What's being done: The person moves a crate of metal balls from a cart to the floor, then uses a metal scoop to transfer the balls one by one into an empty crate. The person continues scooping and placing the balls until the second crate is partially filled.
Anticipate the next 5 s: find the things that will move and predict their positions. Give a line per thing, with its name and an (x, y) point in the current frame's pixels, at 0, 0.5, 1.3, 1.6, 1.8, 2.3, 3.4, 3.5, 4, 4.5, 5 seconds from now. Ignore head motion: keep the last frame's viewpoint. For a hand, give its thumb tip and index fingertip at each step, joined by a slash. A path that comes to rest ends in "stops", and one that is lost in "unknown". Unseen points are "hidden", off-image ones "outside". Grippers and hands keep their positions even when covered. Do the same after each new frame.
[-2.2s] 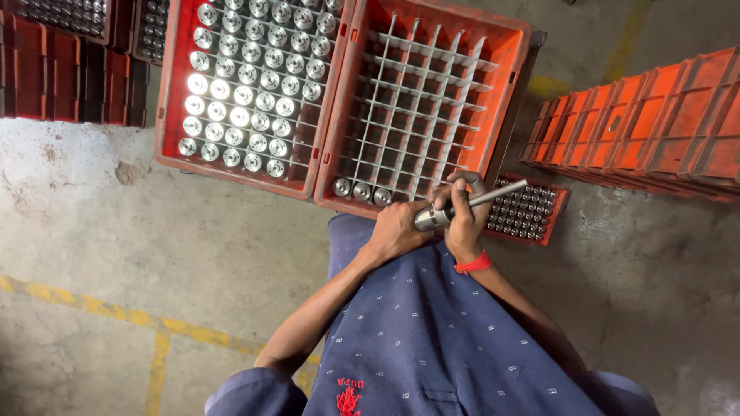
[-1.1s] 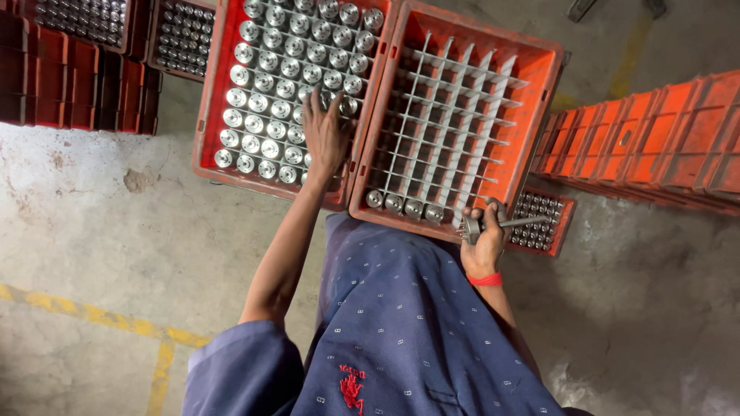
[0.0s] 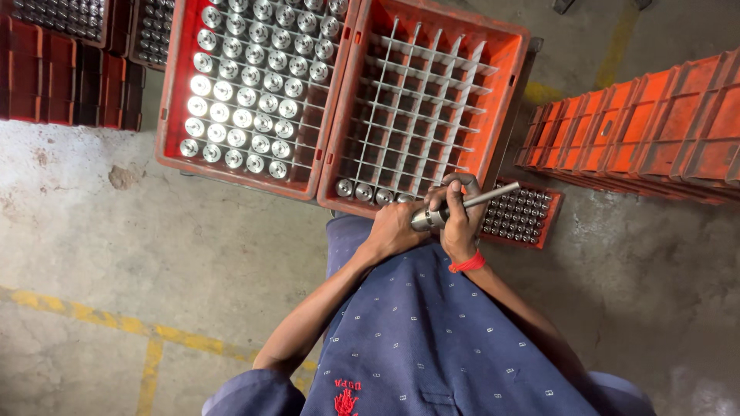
metal pin gauge tool with long rod: (460, 206) (499, 197) (463, 214) (464, 222) (453, 206) (455, 202) (482, 222) (474, 222) (456, 221) (437, 186) (436, 194)
shiny metal cylinder: (319, 72) (319, 72) (324, 73) (311, 82) (342, 131) (416, 212) (444, 212) stops
shiny metal cylinder: (324, 50) (324, 50) (324, 50) (324, 50) (324, 50) (324, 50) (324, 50) (324, 50) (296, 81) (396, 202) (408, 211)
left hand: (430, 234)/(427, 213) (426, 221)/(423, 194) (340, 78)/(325, 50) (332, 91)/(307, 66) (368, 135)/(371, 136) (423, 225)/(420, 200) (333, 73)/(319, 46) (335, 69)/(321, 37) (305, 98)/(302, 73) (400, 214)/(397, 196) (413, 226)/(409, 207)
right hand: (454, 182)/(445, 182) (500, 169)/(493, 169) (462, 187)/(456, 185) (460, 196)/(456, 192) (447, 182)/(441, 181) (450, 176)/(442, 176) (484, 197)/(477, 196) (478, 197)/(472, 194) (454, 194)/(448, 190) (433, 160)/(426, 162) (423, 172)/(416, 174)

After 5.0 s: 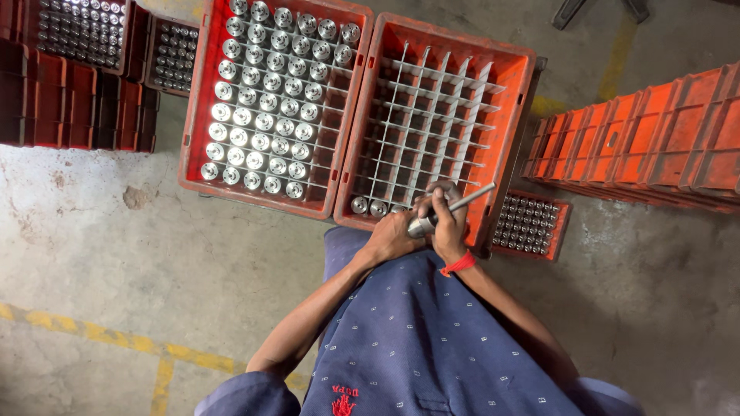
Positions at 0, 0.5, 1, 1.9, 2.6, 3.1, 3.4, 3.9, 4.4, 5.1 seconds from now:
metal pin gauge tool with long rod: (449, 209) (478, 208) (468, 231) (454, 203) (490, 208) (483, 242) (481, 258) (465, 229) (449, 212) (478, 219)
shiny metal cylinder: (421, 226) (363, 190) stops
shiny metal cylinder: (342, 54) (342, 54) (342, 54) (411, 218) (384, 192) stops
shiny metal cylinder: (349, 32) (349, 32) (349, 32) (349, 32) (349, 32) (349, 32) (349, 32) (353, 134) (414, 227) (403, 194)
left hand: (426, 241)/(420, 221) (364, 207)/(373, 185) (326, 73)/(334, 31) (411, 231)/(409, 207) (371, 210)/(384, 181) (344, 73)/(342, 51) (346, 37)/(346, 12) (381, 139)/(370, 144) (424, 239)/(419, 218) (368, 207)/(379, 192)
right hand: (435, 188)/(429, 191) (477, 184)/(472, 182) (467, 205)/(460, 205) (452, 180)/(446, 181) (494, 182)/(487, 180) (487, 220)/(480, 217) (489, 237)/(481, 233) (462, 208)/(457, 205) (441, 188)/(432, 188) (476, 196)/(472, 193)

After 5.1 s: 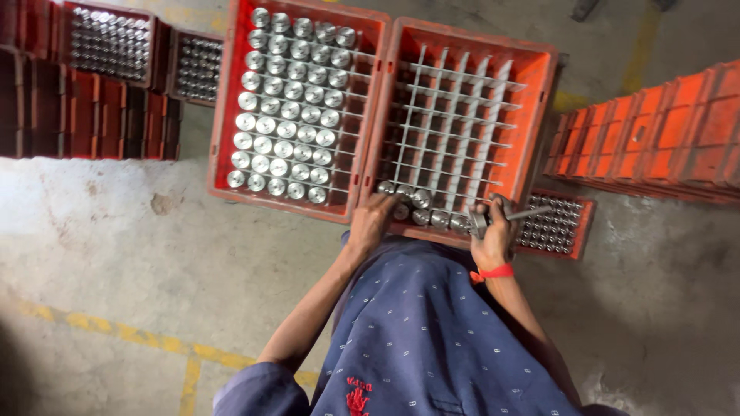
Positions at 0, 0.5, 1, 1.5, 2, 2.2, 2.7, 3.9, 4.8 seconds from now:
metal pin gauge tool with long rod: (499, 220) (479, 225) (473, 208) (480, 215) (518, 210) (508, 220) (493, 218) (497, 210) (503, 219)
shiny metal cylinder: (317, 194) (314, 189) (412, 215) (446, 235) (439, 202) stops
shiny metal cylinder: (319, 176) (319, 176) (319, 176) (319, 176) (319, 176) (319, 176) (311, 195) (450, 227) (462, 204)
left hand: (388, 210)/(398, 194) (328, 188)/(313, 170) (420, 225)/(415, 208) (451, 251)/(444, 238) (419, 224)/(444, 197) (416, 221)/(426, 202) (330, 194)/(313, 191) (456, 243)/(444, 209) (339, 155)/(322, 138)
right hand: (497, 197)/(493, 193) (476, 202)/(470, 200) (466, 186)/(458, 184) (471, 192)/(464, 193) (519, 186)/(513, 183) (508, 196)/(504, 193) (490, 197)/(483, 195) (494, 185)/(489, 185) (502, 195)/(496, 194)

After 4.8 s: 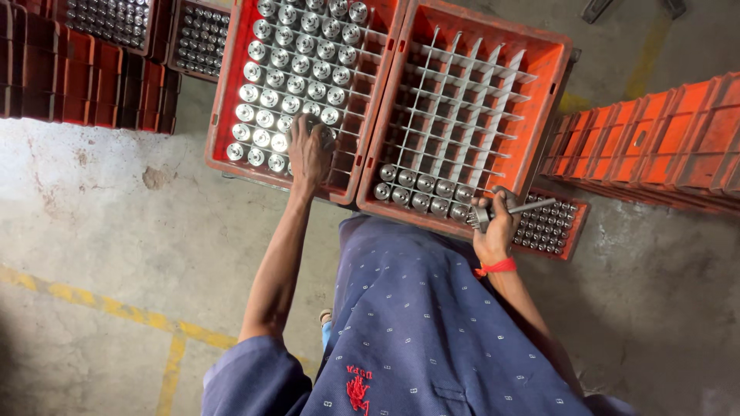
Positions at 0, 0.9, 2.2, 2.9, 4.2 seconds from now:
metal pin gauge tool with long rod: (502, 213) (481, 218) (510, 224) (484, 200) (495, 207)
shiny metal cylinder: (324, 135) (445, 224) (482, 199) stops
shiny metal cylinder: (330, 116) (330, 116) (331, 118) (442, 213) (391, 155)
left hand: (342, 137)/(326, 118) (448, 239)/(444, 223) (344, 123)/(328, 101) (445, 227)/(441, 208) (380, 175)/(395, 148)
right hand: (502, 189)/(496, 187) (478, 192)/(469, 192) (510, 201)/(505, 199) (484, 176)/(476, 177) (499, 182)/(494, 181)

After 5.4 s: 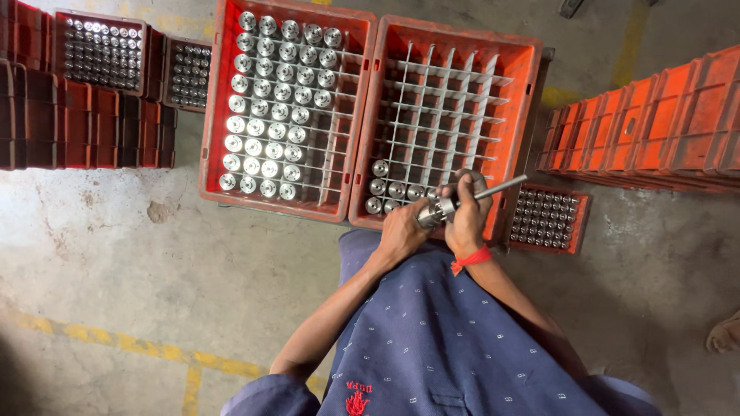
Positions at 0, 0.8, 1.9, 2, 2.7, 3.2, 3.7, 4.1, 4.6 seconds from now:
metal pin gauge tool with long rod: (468, 200) (490, 206) (481, 201) (483, 205) (543, 201) (513, 228) (494, 233) (476, 196) (475, 196)
shiny metal cylinder: (430, 216) (402, 173) stops
shiny metal cylinder: (290, 172) (290, 172) (425, 222) (441, 228) (417, 174) stops
shiny metal cylinder: (287, 191) (287, 191) (287, 191) (287, 191) (287, 191) (291, 186) (265, 187) (411, 205) (434, 219)
left hand: (431, 225)/(429, 204) (386, 191)/(398, 170) (435, 235)/(430, 219) (449, 244)/(443, 229) (408, 199)/(411, 167) (305, 194)/(300, 177) (284, 199)/(268, 178) (419, 212)/(416, 192) (446, 235)/(433, 212)
right hand: (466, 176)/(459, 176) (490, 186)/(487, 182) (471, 180)/(466, 182) (476, 182)/(468, 184) (542, 177)/(537, 176) (512, 206)/(507, 204) (491, 208)/(484, 209) (469, 173)/(465, 173) (468, 173)/(463, 176)

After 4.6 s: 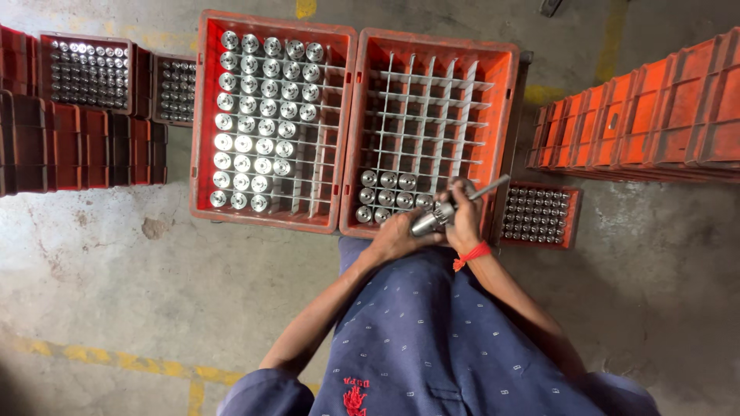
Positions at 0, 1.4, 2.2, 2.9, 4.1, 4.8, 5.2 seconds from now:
metal pin gauge tool with long rod: (464, 200) (456, 203) (509, 196) (497, 213) (463, 208) (512, 204) (496, 213)
shiny metal cylinder: (424, 224) (427, 183) stops
shiny metal cylinder: (281, 168) (364, 193) (444, 189) stops
shiny metal cylinder: (284, 149) (284, 149) (284, 149) (285, 149) (435, 230) (468, 188) (468, 188)
left hand: (437, 239)/(424, 217) (382, 196)/(375, 188) (431, 215)/(440, 179) (297, 141)/(275, 125) (444, 245)/(439, 231) (446, 208)/(466, 187) (299, 125)/(278, 109)
right hand: (456, 177)/(451, 181) (446, 183)/(440, 183) (510, 168)/(502, 167) (491, 190)/(486, 188) (452, 187)/(445, 190) (512, 175)/(506, 175) (493, 188)/(485, 187)

